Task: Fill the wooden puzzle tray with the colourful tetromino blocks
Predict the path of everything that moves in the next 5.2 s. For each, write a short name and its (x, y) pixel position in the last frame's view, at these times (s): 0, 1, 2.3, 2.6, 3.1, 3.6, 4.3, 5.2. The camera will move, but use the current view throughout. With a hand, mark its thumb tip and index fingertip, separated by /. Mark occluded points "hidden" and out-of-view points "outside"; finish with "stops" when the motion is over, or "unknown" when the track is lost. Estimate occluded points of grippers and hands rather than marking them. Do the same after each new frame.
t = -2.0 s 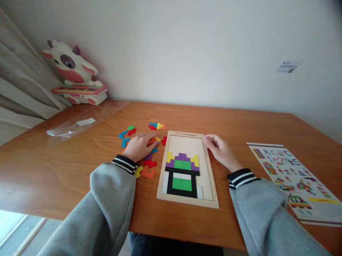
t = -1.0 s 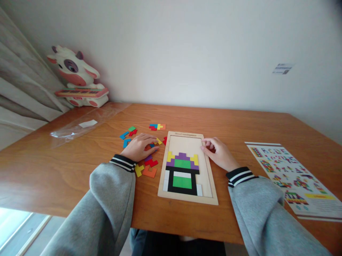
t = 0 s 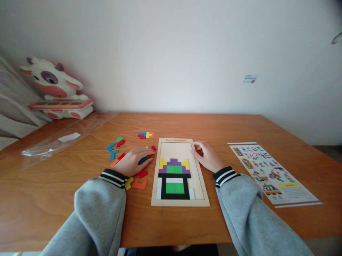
green square block: (119, 139) (125, 140) hidden (129, 147) (127, 150) (131, 151) (131, 154) (131, 157)
blue L-shaped block: (111, 146) hidden (122, 146) (122, 146) hidden hidden hidden hidden
interlocked blue, red, yellow and orange blocks: (146, 134) (146, 134) (143, 145) (143, 146) stops
left hand: (152, 159)/(155, 154) (135, 150)/(130, 141) (149, 155)/(154, 148) (149, 155)/(153, 150) (136, 159)/(134, 144) (130, 159)/(133, 153) (133, 164)/(134, 151) (133, 163)/(136, 153)
right hand: (193, 150)/(192, 145) (191, 151)/(190, 143) (191, 153)/(190, 143) (191, 153)/(191, 144) (193, 152)/(192, 145) (191, 152)/(191, 144) (191, 152)/(190, 144) (184, 158)/(177, 155)

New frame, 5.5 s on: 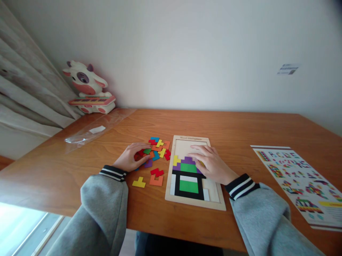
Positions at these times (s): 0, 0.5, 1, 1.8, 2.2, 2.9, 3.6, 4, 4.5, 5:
red Z-shaped block: hidden hidden (141, 152) (141, 152) (141, 152) (141, 152) (141, 154) (141, 153) (161, 148) (182, 148)
yellow T-shaped block: (139, 183) (139, 183) (139, 183) (143, 182) (142, 178) (145, 169) (146, 172) stops
left hand: (149, 157)/(152, 148) (147, 155)/(150, 149) (141, 195)/(144, 171) (146, 184)/(148, 176) (145, 182)/(146, 173) (147, 171)/(148, 162) (143, 158)/(142, 151) (143, 157)/(141, 149) (162, 153)/(161, 143) (178, 154)/(180, 145)
right hand: (196, 160)/(187, 157) (196, 160)/(187, 156) (198, 159)/(192, 154) (199, 157)/(194, 152) (199, 157)/(194, 152) (198, 158)/(193, 153) (199, 157)/(194, 153) (199, 157)/(195, 152) (198, 157)/(194, 152) (181, 146)/(180, 143)

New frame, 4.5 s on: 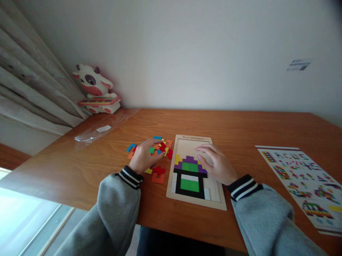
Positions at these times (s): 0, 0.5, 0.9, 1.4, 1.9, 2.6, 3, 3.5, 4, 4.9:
red Z-shaped block: (162, 147) (184, 148) (181, 152) stops
red Z-shaped block: (136, 150) (136, 150) (136, 150) (136, 150) (136, 150) (136, 150) (136, 151) (137, 147) (178, 149) (199, 153)
left hand: (164, 152)/(162, 143) (179, 153)/(181, 144) (170, 151)/(173, 149) (172, 154)/(180, 151) (177, 162)/(185, 159) (166, 153)/(173, 151) (140, 154)/(140, 150) (144, 150)/(140, 144) (180, 153)/(182, 146) (189, 167)/(195, 164)
right hand: (199, 157)/(195, 152) (182, 146)/(181, 142) (178, 150)/(177, 149) (180, 151)/(179, 149) (194, 159)/(187, 156) (194, 161)/(187, 157) (201, 155)/(194, 153) (201, 155)/(195, 150) (198, 151)/(193, 148) (196, 150)/(194, 150)

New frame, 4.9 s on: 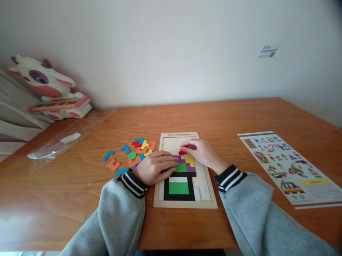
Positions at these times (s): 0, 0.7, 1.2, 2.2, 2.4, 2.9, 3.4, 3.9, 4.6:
blue L-shaped block: (142, 157) (142, 157) (142, 157) (142, 157) (142, 157) (142, 157) (143, 160) (140, 157) (151, 153)
left hand: (175, 169)/(181, 164) (177, 175)/(183, 168) (177, 174)/(183, 168) (170, 165)/(178, 161) (151, 152)/(157, 148) (140, 162)/(140, 151) (144, 163)/(144, 156) (139, 159)/(144, 155) (149, 156)/(154, 151)
right hand: (181, 149)/(180, 149) (183, 153)/(184, 153) (192, 161)/(189, 148) (191, 151)/(189, 146) (196, 144)/(193, 143) (200, 143)/(199, 140) (201, 143)/(199, 138) (201, 144)/(199, 139) (197, 146)/(194, 143)

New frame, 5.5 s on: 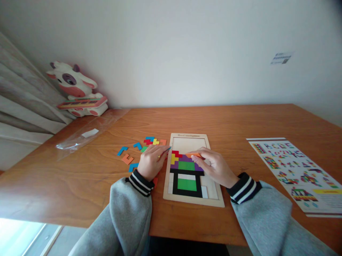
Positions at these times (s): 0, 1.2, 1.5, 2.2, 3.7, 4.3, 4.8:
orange U-shaped block: (193, 154) (194, 149) (194, 149) (195, 147) (186, 160) (189, 164) (182, 155)
yellow T-shaped block: hidden (163, 154) (162, 154) (171, 157) (189, 168) (190, 169) (184, 160)
small white square block: (205, 191) (205, 191) (205, 191) (205, 191) (205, 191) (206, 191) (197, 159)
blue L-shaped block: (167, 149) (151, 150) (148, 151) stops
left hand: (168, 151)/(171, 149) (162, 158)/(165, 153) (160, 157)/(166, 152) (167, 159)/(173, 161) (189, 166)/(187, 164) (191, 167)/(188, 167) (184, 158)/(181, 158)
right hand: (194, 158)/(188, 158) (199, 152)/(192, 151) (198, 152)/(194, 152) (197, 151)/(197, 146) (190, 163)/(187, 159) (203, 195)/(205, 189) (198, 157)/(196, 157)

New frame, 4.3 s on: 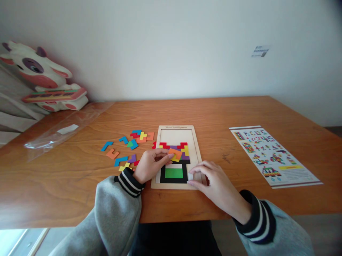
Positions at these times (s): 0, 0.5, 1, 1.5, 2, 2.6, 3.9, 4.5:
orange U-shaped block: (175, 154) (168, 146) (137, 128) (180, 150) (196, 172) (197, 165) (195, 173) (195, 173)
yellow T-shaped block: (175, 159) (170, 151) (142, 132) (179, 156) (194, 178) (196, 174) (196, 180) (196, 180)
small white square block: (191, 177) (182, 148) (146, 162) hidden hidden (147, 160) stops
left hand: (176, 156)/(174, 156) (168, 148)/(167, 149) (134, 132)/(137, 132) (175, 159)/(175, 151) (176, 167)/(180, 167) (190, 200)/(193, 184) (152, 157)/(159, 155) (122, 152)/(125, 146)
right hand: (188, 181)/(190, 176) (183, 147)/(182, 147) (145, 160)/(146, 155) (181, 156)/(180, 155) (196, 174)/(197, 176) (201, 164)/(197, 161) (202, 160)/(200, 159) (202, 136)/(203, 141)

